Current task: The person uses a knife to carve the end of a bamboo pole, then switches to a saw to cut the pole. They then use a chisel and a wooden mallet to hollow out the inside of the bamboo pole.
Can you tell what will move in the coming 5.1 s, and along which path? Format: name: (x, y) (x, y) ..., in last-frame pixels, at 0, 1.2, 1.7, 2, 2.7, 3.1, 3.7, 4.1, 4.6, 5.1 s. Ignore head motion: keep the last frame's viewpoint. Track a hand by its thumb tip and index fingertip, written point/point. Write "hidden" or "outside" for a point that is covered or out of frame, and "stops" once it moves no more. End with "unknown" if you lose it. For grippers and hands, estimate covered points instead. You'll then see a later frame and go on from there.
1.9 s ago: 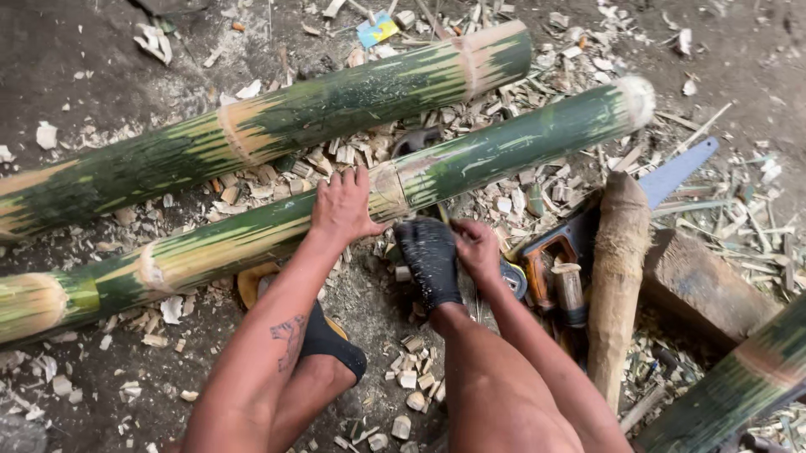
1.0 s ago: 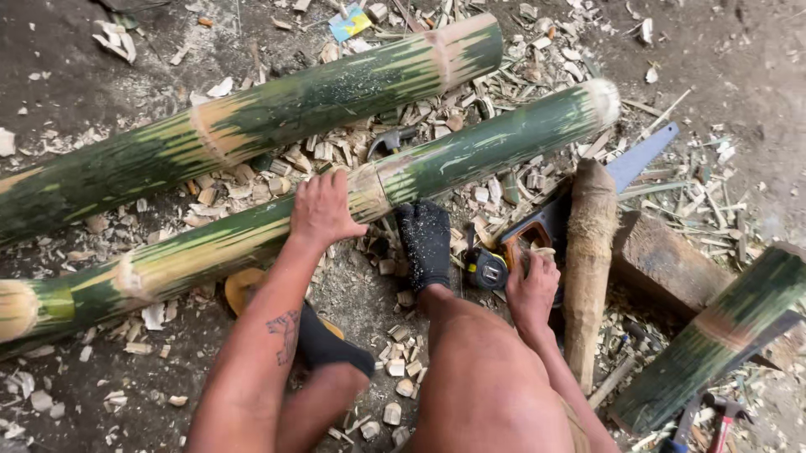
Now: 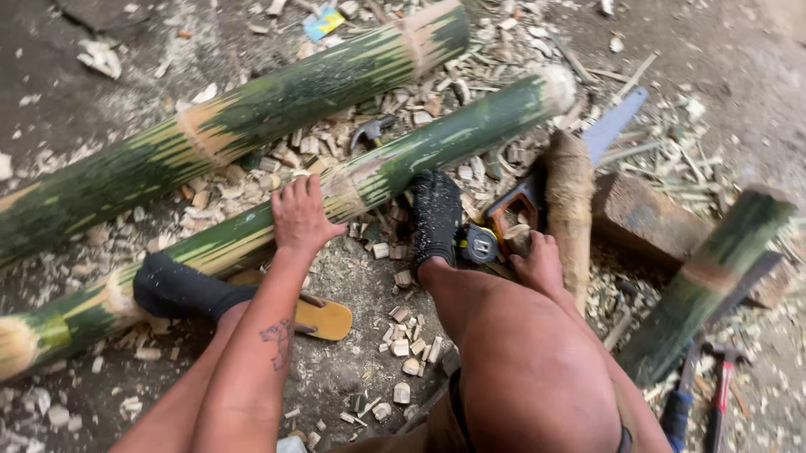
green bamboo pole with a side post and notch: (262, 226) (220, 238) stops
wooden-handled chisel: (524, 258) (297, 132) (284, 142) (250, 117) (278, 146) (397, 151) (405, 144) (403, 144) (399, 139) (397, 142)
wooden log mallet: (569, 224) (598, 197) outside (405, 184) (453, 183) (511, 143) (502, 142) (503, 142) (502, 133) (571, 131)
left hand: (341, 231)/(308, 179) (311, 78)/(307, 87) (296, 85)/(277, 93) (278, 96)/(248, 98) (306, 127)/(282, 117) (423, 119)/(420, 118) (441, 113)/(429, 115) (442, 112)/(429, 112) (439, 108)/(423, 104) (425, 117)/(417, 105)
right hand: (510, 258)/(527, 232) (567, 249)/(601, 234) (540, 136)/(589, 68) (419, 262)/(441, 216) (460, 285)/(484, 228) (501, 262)/(521, 211) (480, 254)/(499, 212) (478, 254)/(500, 215) (479, 254)/(499, 213) (471, 171)/(485, 144)

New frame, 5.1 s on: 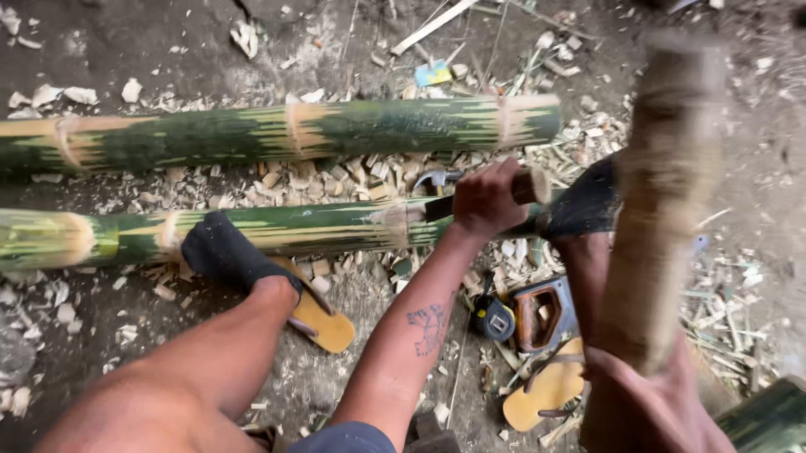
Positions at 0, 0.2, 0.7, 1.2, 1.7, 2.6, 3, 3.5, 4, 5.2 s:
wooden-handled chisel: (486, 196) (485, 193) (485, 191) (484, 194) (469, 193) (397, 156) (413, 150) (413, 152) (418, 152) (467, 176)
wooden log mallet: (655, 245) (779, 416) (782, 403) outside (686, 221) (504, 259) (499, 250) (496, 247) (498, 245) (674, 221)
left hand: (519, 184)/(516, 172) (522, 184)/(515, 171) (519, 184)/(507, 175) (519, 183)/(505, 176) (502, 188)/(496, 173) (411, 136)/(408, 135) (430, 137)/(429, 140) (429, 140)/(429, 142) (435, 142)/(435, 143) (499, 164)/(485, 158)
right hand: (543, 246)/(564, 227) (548, 203)/(560, 199) (545, 210)/(557, 202) (547, 210)/(566, 198) (548, 202)/(568, 189) (524, 225)/(561, 189) (478, 307)/(521, 270) (473, 315)/(523, 274) (478, 315)/(525, 274) (557, 245)/(576, 233)

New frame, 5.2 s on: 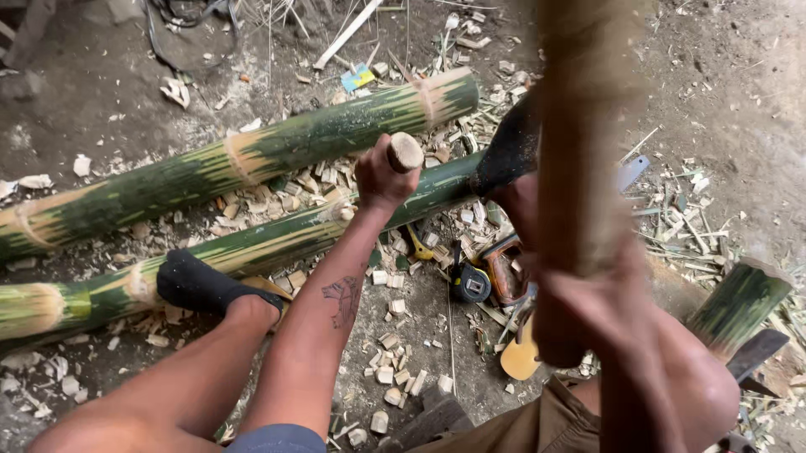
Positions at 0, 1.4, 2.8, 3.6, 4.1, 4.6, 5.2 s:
wooden-handled chisel: (392, 169) (289, 136) (330, 156) (362, 164) (372, 165) (369, 164) (358, 193)
wooden log mallet: (579, 157) (450, 224) (438, 223) (505, 125) (635, 101) (560, 102) (406, 202)
left hand: (416, 149)/(402, 147) (303, 116)/(296, 121) (339, 130)/(345, 138) (383, 151)/(378, 146) (388, 153)/(385, 149) (388, 148)/(379, 140) (388, 168)/(379, 156)
right hand: (489, 208)/(503, 192) (452, 297)/(482, 240) (450, 295)/(475, 239) (475, 252)/(526, 163) (483, 237)/(509, 144) (478, 244)/(541, 147) (438, 292)/(460, 211)

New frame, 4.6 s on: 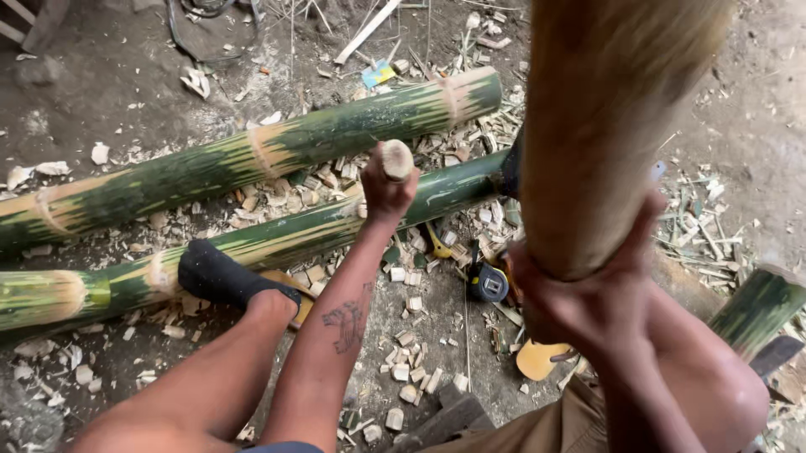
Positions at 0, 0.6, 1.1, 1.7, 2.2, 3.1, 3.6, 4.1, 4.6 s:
wooden-handled chisel: (393, 172) (379, 201) (342, 142) (382, 154) (403, 172) (409, 176) (416, 184) (394, 204) (323, 133)
wooden log mallet: (604, 126) (431, 213) (456, 231) (452, 227) (488, 182) (472, 161) (469, 176) (450, 205) (462, 229)
left hand: (412, 158)/(404, 150) (411, 177)/(402, 165) (351, 115)/(344, 115) (396, 148)/(396, 149) (428, 173)/(426, 158) (434, 176)/(431, 165) (436, 191)/(431, 175) (401, 185)/(389, 185) (348, 113)/(331, 108)
right hand: (512, 260)/(582, 168) (460, 303)/(485, 224) (465, 304)/(494, 252) (460, 299)/(489, 243) (484, 290)/(530, 221) (499, 281)/(539, 194) (488, 290)/(521, 202) (465, 304)/(498, 238) (459, 302)/(492, 247)

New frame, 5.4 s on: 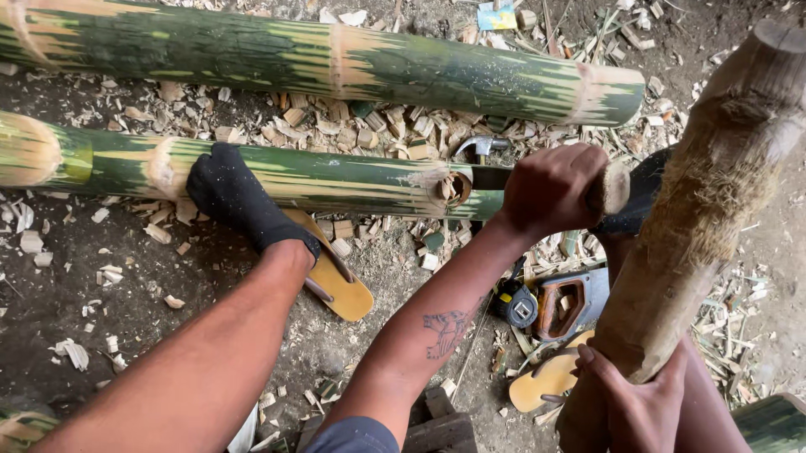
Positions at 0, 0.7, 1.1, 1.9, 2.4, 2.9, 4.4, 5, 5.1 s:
wooden-handled chisel: (549, 184) (545, 185) (533, 136) (544, 180) (548, 146) (536, 171) (533, 156) (513, 174) (526, 199)
wooden log mallet: (680, 245) (687, 239) (717, 238) (717, 248) (714, 240) (706, 239) (635, 208) (615, 202) (679, 213)
left hand: (613, 176)/(597, 165) (597, 172)/(586, 164) (590, 125)/(568, 108) (599, 173)/(581, 156) (605, 132)/(593, 108) (596, 164)/(573, 153) (579, 122)/(559, 131) (565, 167)/(549, 152) (571, 208)/(571, 187)
right hand: (585, 353)/(648, 316) (590, 365)/(653, 329) (616, 371)/(685, 331) (647, 390)/(634, 348) (600, 388)/(690, 335) (599, 376)/(701, 322) (620, 208)/(628, 207) (563, 329)/(638, 277) (584, 349)/(666, 301)

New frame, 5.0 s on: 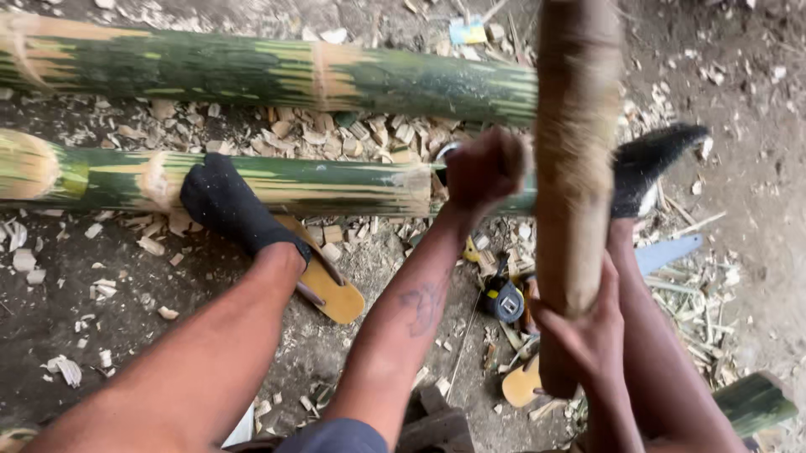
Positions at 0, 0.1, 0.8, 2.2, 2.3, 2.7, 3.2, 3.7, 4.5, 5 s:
wooden-handled chisel: (485, 164) (497, 186) (506, 165) (472, 175) (426, 120) (362, 143) (361, 164) (369, 140) (376, 145) (379, 148)
wooden log mallet: (574, 182) (628, 186) (694, 246) (638, 206) (576, 225) (498, 241) (503, 237) (613, 29) (328, 141) (261, 76)
left hand: (530, 155)/(515, 142) (538, 192)/(536, 172) (559, 151)/(539, 140) (517, 160)/(494, 148) (461, 111)/(421, 79) (376, 117)/(362, 102) (359, 133)/(353, 134) (379, 111)/(373, 113) (390, 115)/(386, 118) (390, 117)/(387, 120)
right hand: (537, 300)/(600, 249) (556, 315)/(625, 267) (616, 332)/(713, 287) (557, 309)/(628, 262) (530, 314)/(584, 266) (488, 317)/(535, 265) (485, 311)/(533, 262) (527, 262)/(677, 127) (468, 204)/(454, 97) (464, 212)/(446, 87)

